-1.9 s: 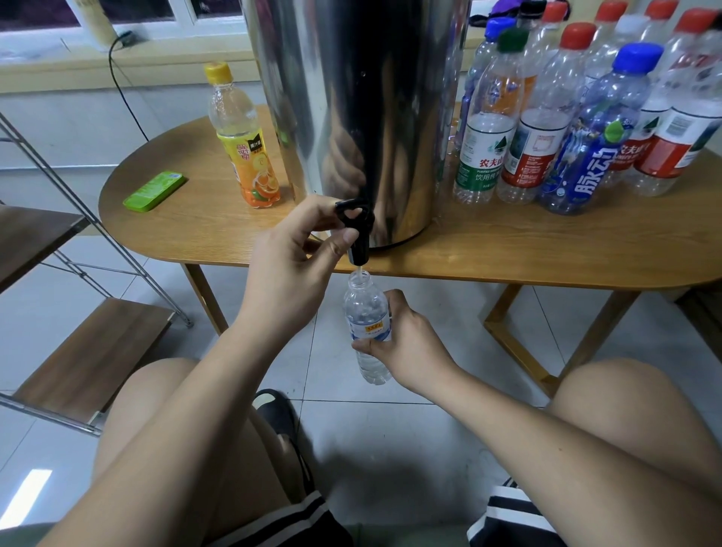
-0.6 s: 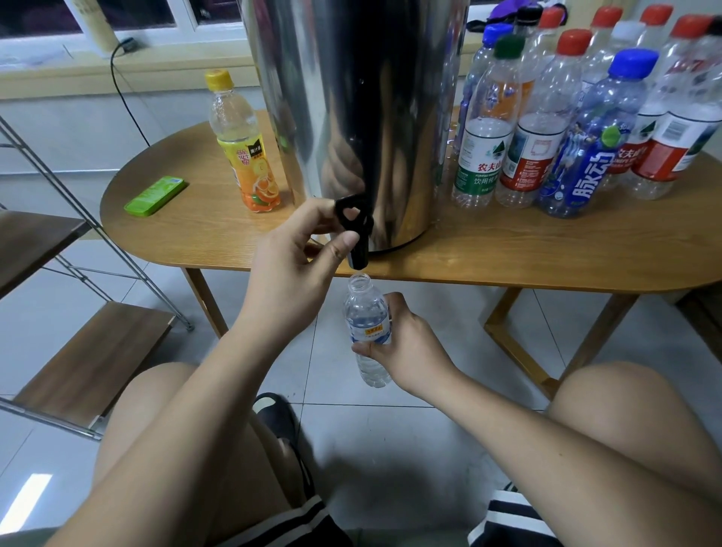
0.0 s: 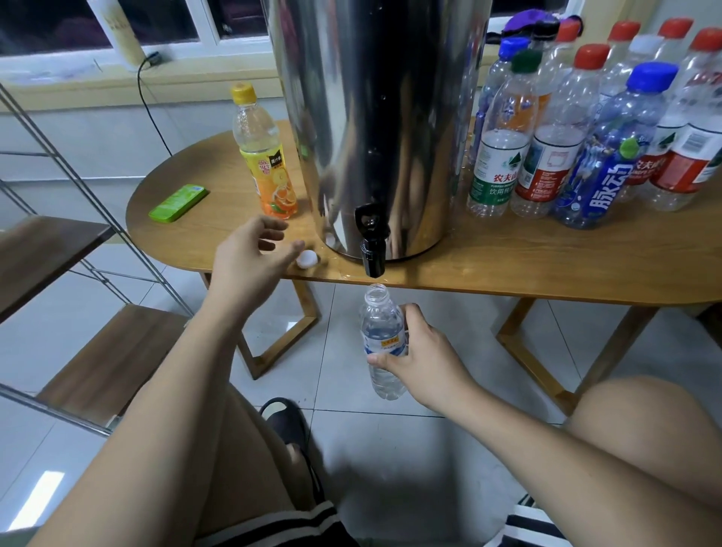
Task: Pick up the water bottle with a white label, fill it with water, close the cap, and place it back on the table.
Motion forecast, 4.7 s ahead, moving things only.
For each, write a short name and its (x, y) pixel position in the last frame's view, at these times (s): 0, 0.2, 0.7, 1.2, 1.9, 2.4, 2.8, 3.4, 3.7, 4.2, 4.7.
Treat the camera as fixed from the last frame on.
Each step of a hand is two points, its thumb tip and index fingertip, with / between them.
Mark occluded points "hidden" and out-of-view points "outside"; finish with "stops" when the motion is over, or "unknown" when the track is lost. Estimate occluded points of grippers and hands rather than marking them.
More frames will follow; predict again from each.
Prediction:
clear bottle with white and blue label: (384, 342) (385, 346) (391, 361) (390, 367) (393, 364) (393, 365) (386, 367) (390, 368) (393, 359) (396, 340) (309, 266)
white bottle cap: (307, 259) (307, 258) (361, 300) (369, 316) (373, 312) (371, 320) (363, 317) (369, 316) (377, 305) (401, 277) (278, 184)
left hand: (301, 240)/(287, 228) (315, 257)/(303, 238) (363, 306)/(358, 295) (385, 331)/(361, 317) (372, 322)/(381, 301) (373, 333)/(381, 311) (384, 330)/(366, 316) (383, 325)/(363, 317) (377, 316)/(372, 295) (407, 383)/(402, 332) (337, 297)/(318, 262)
right hand: (369, 356)/(391, 325) (370, 362)/(390, 328) (376, 378)/(395, 340) (374, 387)/(394, 346) (374, 381)/(397, 343) (375, 384)/(397, 345) (369, 384)/(390, 344) (372, 384)/(390, 343) (373, 376)/(399, 338) (380, 358)/(397, 302) (411, 332)/(419, 302)

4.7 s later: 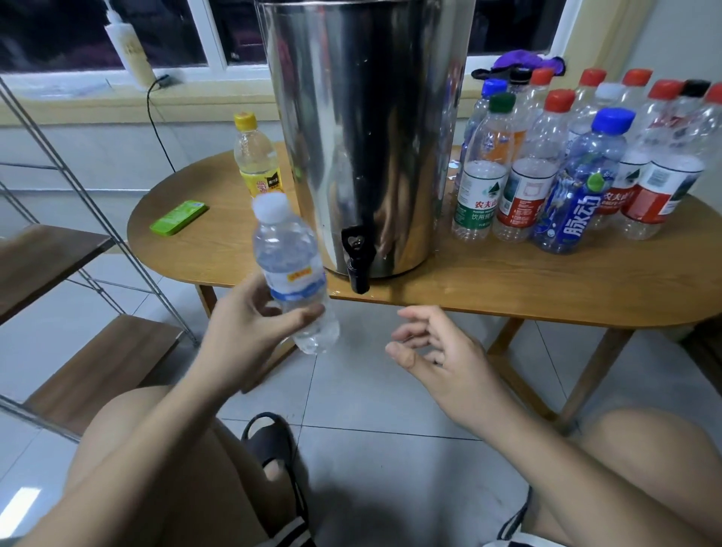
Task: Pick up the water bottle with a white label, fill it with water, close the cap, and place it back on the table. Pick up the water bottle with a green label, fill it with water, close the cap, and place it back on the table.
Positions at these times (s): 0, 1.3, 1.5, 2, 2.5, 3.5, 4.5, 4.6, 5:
clear bottle with white and blue label: (297, 281) (257, 176) stops
white bottle cap: (271, 206) (236, 111) stops
clear bottle with green label: (482, 180) (482, 180) (482, 180) (482, 180) (480, 179) (396, 409) (429, 422) stops
green bottle cap: (502, 103) (502, 103) (502, 103) (502, 103) (495, 106) (389, 348) (373, 337) stops
left hand: (323, 311)/(307, 278) (273, 222)/(247, 204) (292, 264)/(285, 256) (365, 350)/(360, 343) (366, 351)/(361, 343) (390, 349)/(387, 328) (377, 339)/(376, 338) (382, 336)/(362, 347) (368, 339)/(375, 325)
right hand: (392, 346)/(401, 318) (413, 327)/(414, 314) (439, 286)/(440, 279) (494, 128)/(527, 95) (469, 150)/(505, 159) (380, 394)/(401, 364) (371, 384)/(392, 368) (371, 387)/(393, 364) (375, 379)/(391, 353)

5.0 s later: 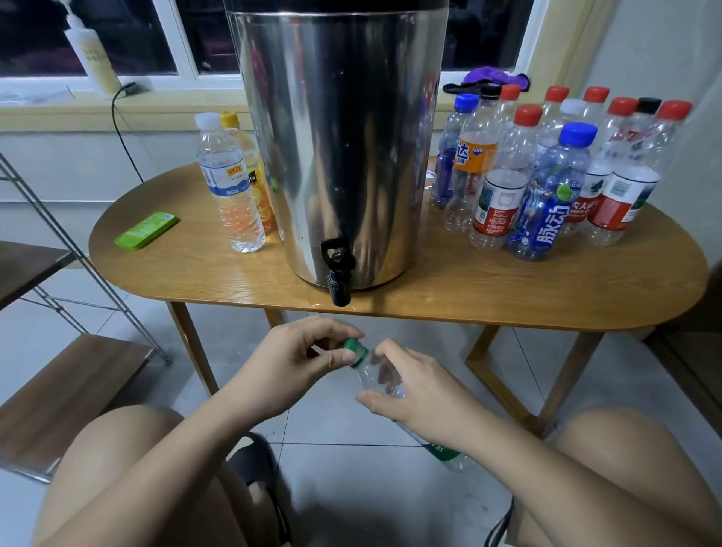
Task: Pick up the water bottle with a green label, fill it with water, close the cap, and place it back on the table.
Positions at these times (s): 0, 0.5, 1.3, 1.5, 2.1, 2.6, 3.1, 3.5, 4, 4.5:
clear bottle with green label: (415, 430) (377, 395) (354, 379) (354, 380) (354, 381) (356, 382) (357, 383) (357, 383) (353, 376) (352, 376)
green bottle cap: (355, 352) (274, 282) hidden hidden hidden hidden hidden hidden hidden hidden
left hand: (351, 353)/(357, 338) (282, 284)/(278, 268) (352, 279)/(346, 242) (351, 281)/(344, 255) (342, 278)/(344, 259) stops
right hand: (358, 394)/(374, 366) (344, 367)/(368, 354) (325, 349)/(345, 330) (325, 351)/(346, 332) (326, 352)/(346, 332) (327, 354)/(347, 332) (326, 355)/(349, 338) (326, 354)/(350, 335) (326, 352)/(347, 325) (325, 354)/(347, 325)

